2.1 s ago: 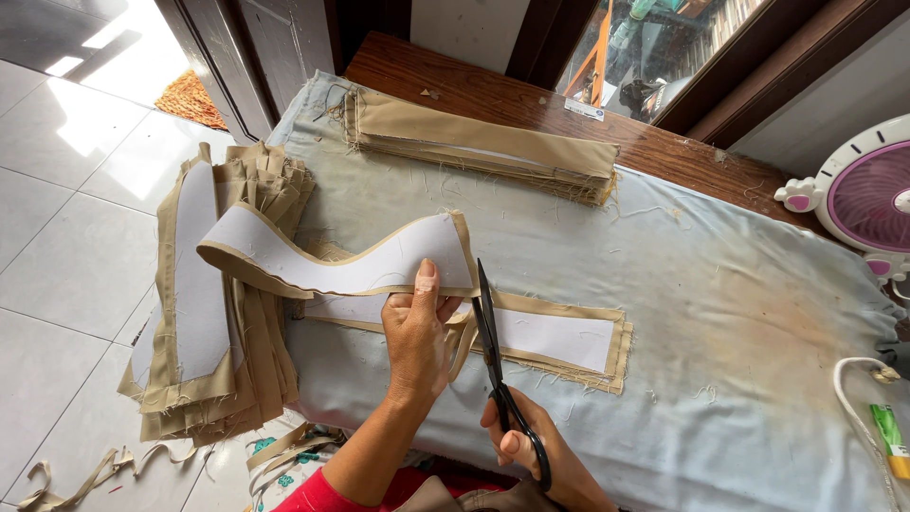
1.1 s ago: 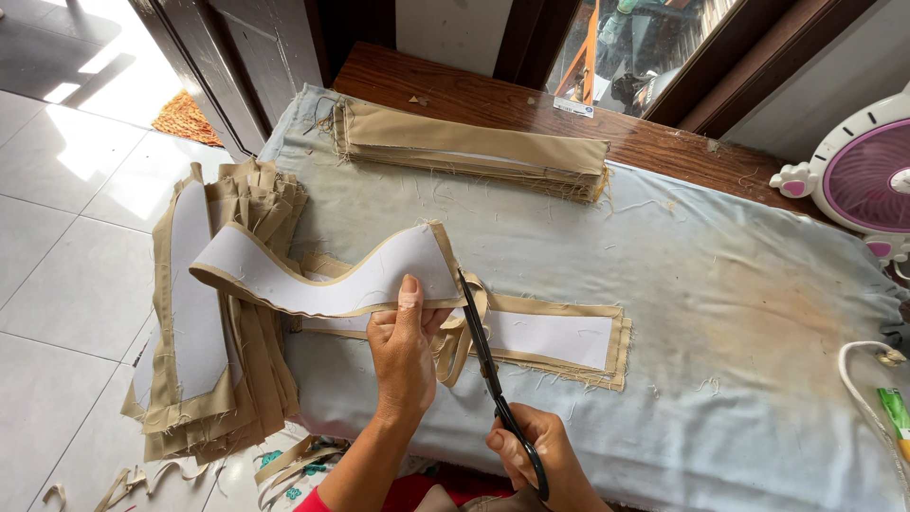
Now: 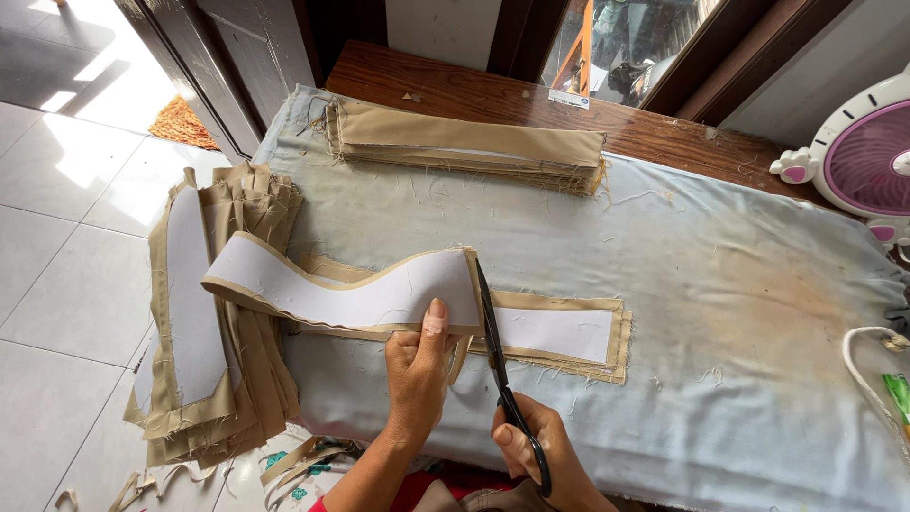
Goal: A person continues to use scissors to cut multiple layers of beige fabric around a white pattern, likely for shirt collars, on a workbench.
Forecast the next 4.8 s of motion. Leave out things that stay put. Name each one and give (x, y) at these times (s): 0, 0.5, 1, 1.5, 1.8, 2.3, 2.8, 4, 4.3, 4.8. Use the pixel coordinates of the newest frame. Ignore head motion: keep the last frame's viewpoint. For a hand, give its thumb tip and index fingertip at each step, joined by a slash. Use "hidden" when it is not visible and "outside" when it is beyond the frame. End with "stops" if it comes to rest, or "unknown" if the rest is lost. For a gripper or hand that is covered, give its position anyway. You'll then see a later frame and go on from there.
black tailor's scissors: (498, 364) (503, 363) (505, 366) (563, 295) (623, 254) (617, 257) (617, 257) (629, 260) (622, 270) (482, 354)
beige collar piece with white interfacing: (324, 303) (330, 306) (331, 306) (299, 282) (282, 271) (289, 257) (287, 254) (364, 149) (352, 195) (318, 194)
thin beige fabric offcut: (458, 356) (458, 356) (458, 356) (458, 356) (458, 356) (431, 355) hidden hidden hidden hidden
left hand: (438, 305)/(467, 328) (450, 317)/(443, 366) (451, 325)/(471, 338) (415, 298)/(428, 316) (392, 300)/(399, 298) (403, 287)/(396, 286) (411, 284)/(405, 291) (429, 214)/(418, 197) (444, 262)/(445, 256) (398, 246)/(405, 266)
right hand: (491, 427)/(499, 442) (498, 426)/(500, 436) (500, 423)/(502, 441) (561, 349)/(567, 350) (634, 301)/(649, 294) (440, 359)/(434, 314) unknown

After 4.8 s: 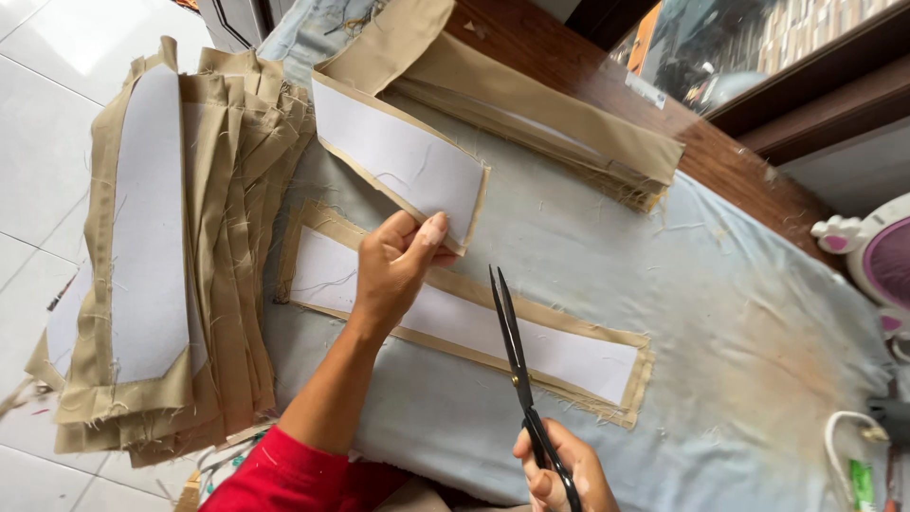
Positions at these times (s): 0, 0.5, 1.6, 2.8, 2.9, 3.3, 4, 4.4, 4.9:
black tailor's scissors: (522, 388) (493, 374) (485, 376) outside (833, 220) (551, 300) (524, 366) (515, 427) (512, 423)
beige collar piece with white interfacing: (355, 125) (367, 131) (360, 133) (643, 192) (479, 137) (477, 207) (393, 192) (404, 186) (404, 187)
left hand: (442, 222)/(441, 247) (442, 231)/(438, 249) (441, 230)/(425, 258) (485, 272)/(468, 263) (443, 196)/(422, 167) (475, 252)/(467, 215) (401, 279)/(360, 227) (409, 277)/(381, 217) (407, 279)/(383, 219)
right hand: (531, 476)/(519, 456) (486, 458)/(486, 458) (468, 447)/(484, 463) (830, 258)/(818, 252) (731, 312)/(716, 271) (511, 354)/(510, 344) (525, 447)/(498, 420) (534, 503)/(517, 492) (522, 493)/(520, 490)

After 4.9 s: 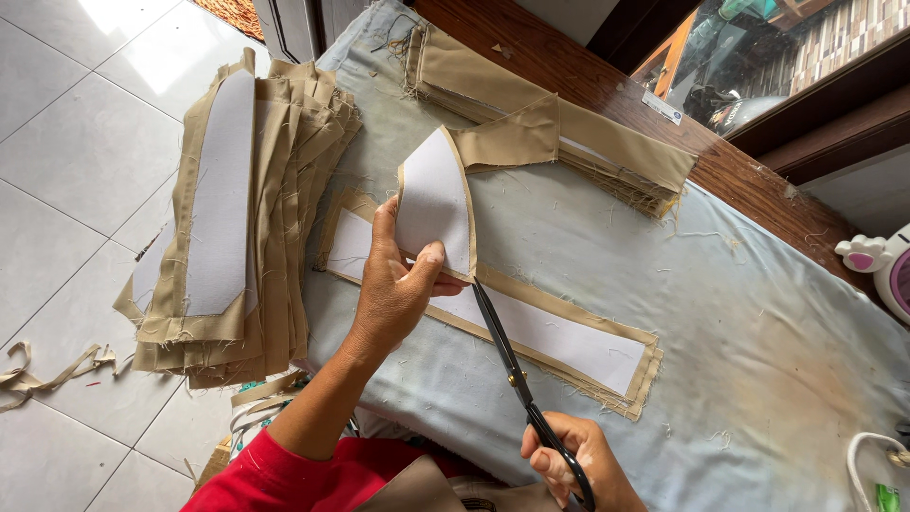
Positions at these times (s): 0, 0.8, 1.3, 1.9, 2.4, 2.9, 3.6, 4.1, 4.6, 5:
black tailor's scissors: (520, 384) (521, 386) (521, 390) (523, 388) (602, 336) (656, 283) (663, 289) stops
beige collar piece with white interfacing: (435, 171) (440, 170) (442, 171) (445, 172) (434, 167) (483, 197) (538, 247) (532, 281) (490, 290) (519, 347)
left hand: (434, 248)/(416, 199) (437, 247)/(420, 203) (440, 248)/(417, 200) (443, 247)/(436, 206) (434, 231)/(437, 218) (498, 297)/(500, 299) (540, 330)/(546, 366) (522, 330)/(525, 318) (431, 161)/(454, 139) (483, 200)/(494, 188)
right hand: (529, 457)/(527, 459) (525, 456)/(527, 460) (530, 457)/(527, 466) (524, 455)/(534, 470) (599, 397)/(592, 383) (665, 337)/(678, 325) (568, 313)/(556, 318) (553, 331)/(548, 339) (575, 387)/(585, 404) (535, 299)/(529, 275)

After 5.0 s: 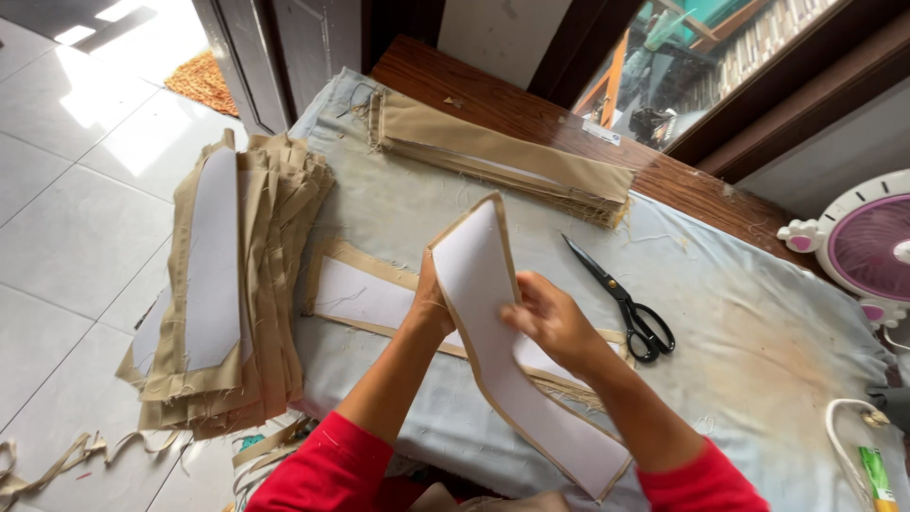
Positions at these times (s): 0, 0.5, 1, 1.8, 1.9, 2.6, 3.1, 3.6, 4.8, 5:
beige collar piece with white interfacing: (498, 363) (500, 357) (497, 352) (510, 362) (510, 361) (533, 372) (535, 376) (545, 345) (477, 307) (474, 318)
left hand: (448, 234)/(458, 223) (428, 268)/(433, 281) (445, 255)/(457, 255) (477, 263)/(469, 259) (469, 259)/(458, 258) (480, 293)/(475, 279) (478, 322)/(465, 302) (442, 273)/(428, 271) (399, 259)/(395, 262) (427, 246)/(422, 237)
right hand: (502, 314)/(496, 295) (477, 286)/(488, 304) (473, 278)/(476, 289) (483, 246)/(484, 241) (477, 253)/(473, 249) (458, 291)/(467, 313) (479, 285)/(481, 293) (461, 302)/(462, 291) (477, 307)/(487, 301) (472, 309)/(478, 295)

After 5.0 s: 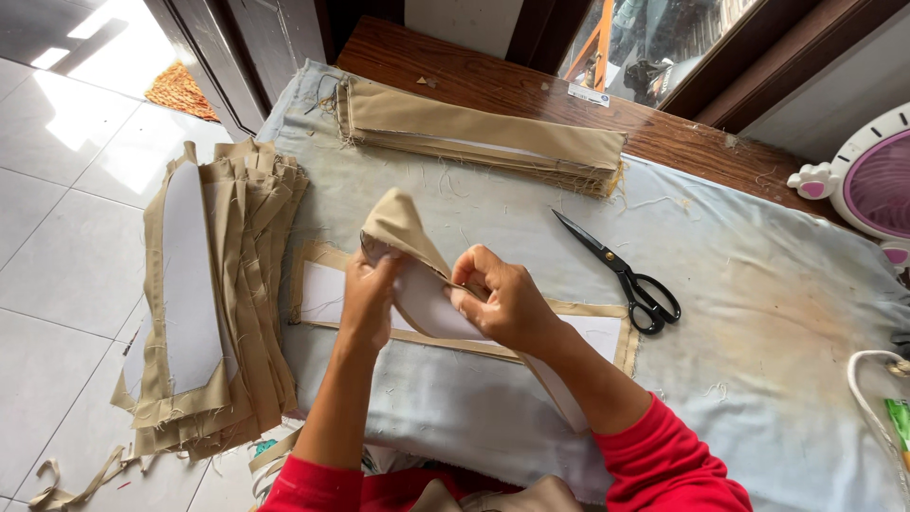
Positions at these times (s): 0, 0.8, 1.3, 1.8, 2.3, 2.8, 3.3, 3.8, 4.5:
beige collar piece with white interfacing: (458, 310) (450, 368) (443, 363) (447, 369) (455, 366) (452, 366) (447, 364) (460, 367) (458, 369)
left hand: (401, 241)/(396, 232) (423, 259)/(413, 226) (432, 269)/(433, 250) (432, 275)/(440, 236) (450, 277)/(445, 272) (442, 268)/(450, 258) (429, 259)/(437, 247) (448, 270)/(452, 254) (449, 276)/(453, 266)
right hand: (454, 302)/(458, 287) (464, 270)/(453, 241) (481, 264)/(473, 271) (449, 234)/(438, 249) (472, 200)/(461, 213) (492, 167)/(482, 172) (478, 221)/(468, 237) (491, 228)/(487, 249) (495, 198)/(494, 214)

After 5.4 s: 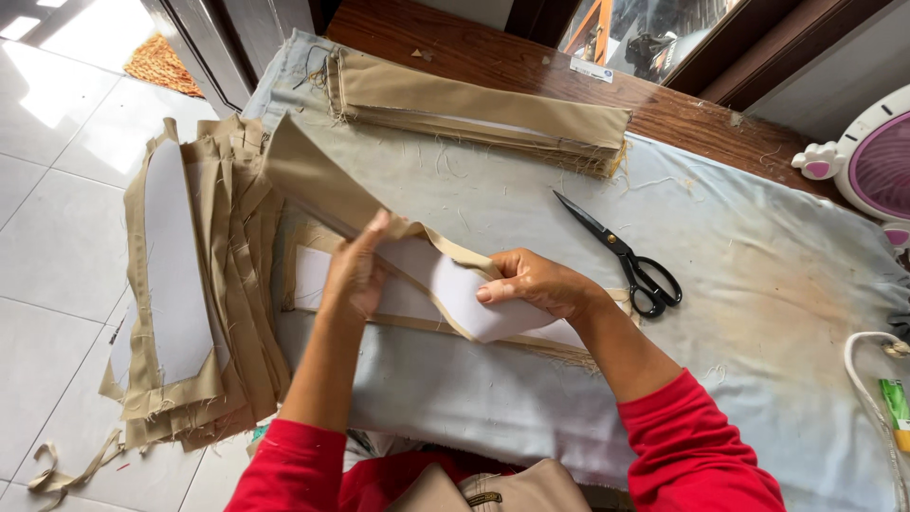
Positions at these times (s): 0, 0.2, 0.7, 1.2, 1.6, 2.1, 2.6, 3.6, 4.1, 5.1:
beige collar piece with white interfacing: (405, 249) (405, 252) (376, 231) (374, 251) (371, 250) (368, 246) (366, 237) (426, 200) (427, 185) (427, 196)
left hand: (371, 207)/(373, 208) (350, 205)/(354, 195) (427, 233)/(412, 228) (508, 269)/(499, 235) (503, 267)/(493, 241) (496, 262)/(496, 251) (489, 285)/(472, 265) (491, 271)/(505, 239) (507, 250)/(486, 249) (490, 240)/(498, 201)
right hand: (474, 294)/(478, 291) (480, 269)/(487, 270) (481, 244)/(486, 252) (484, 244)/(483, 240) (517, 242)/(519, 242) (511, 268)/(501, 254) (484, 265)/(483, 272) (518, 268)/(520, 252) (517, 237)/(517, 228) (509, 233)/(521, 236)

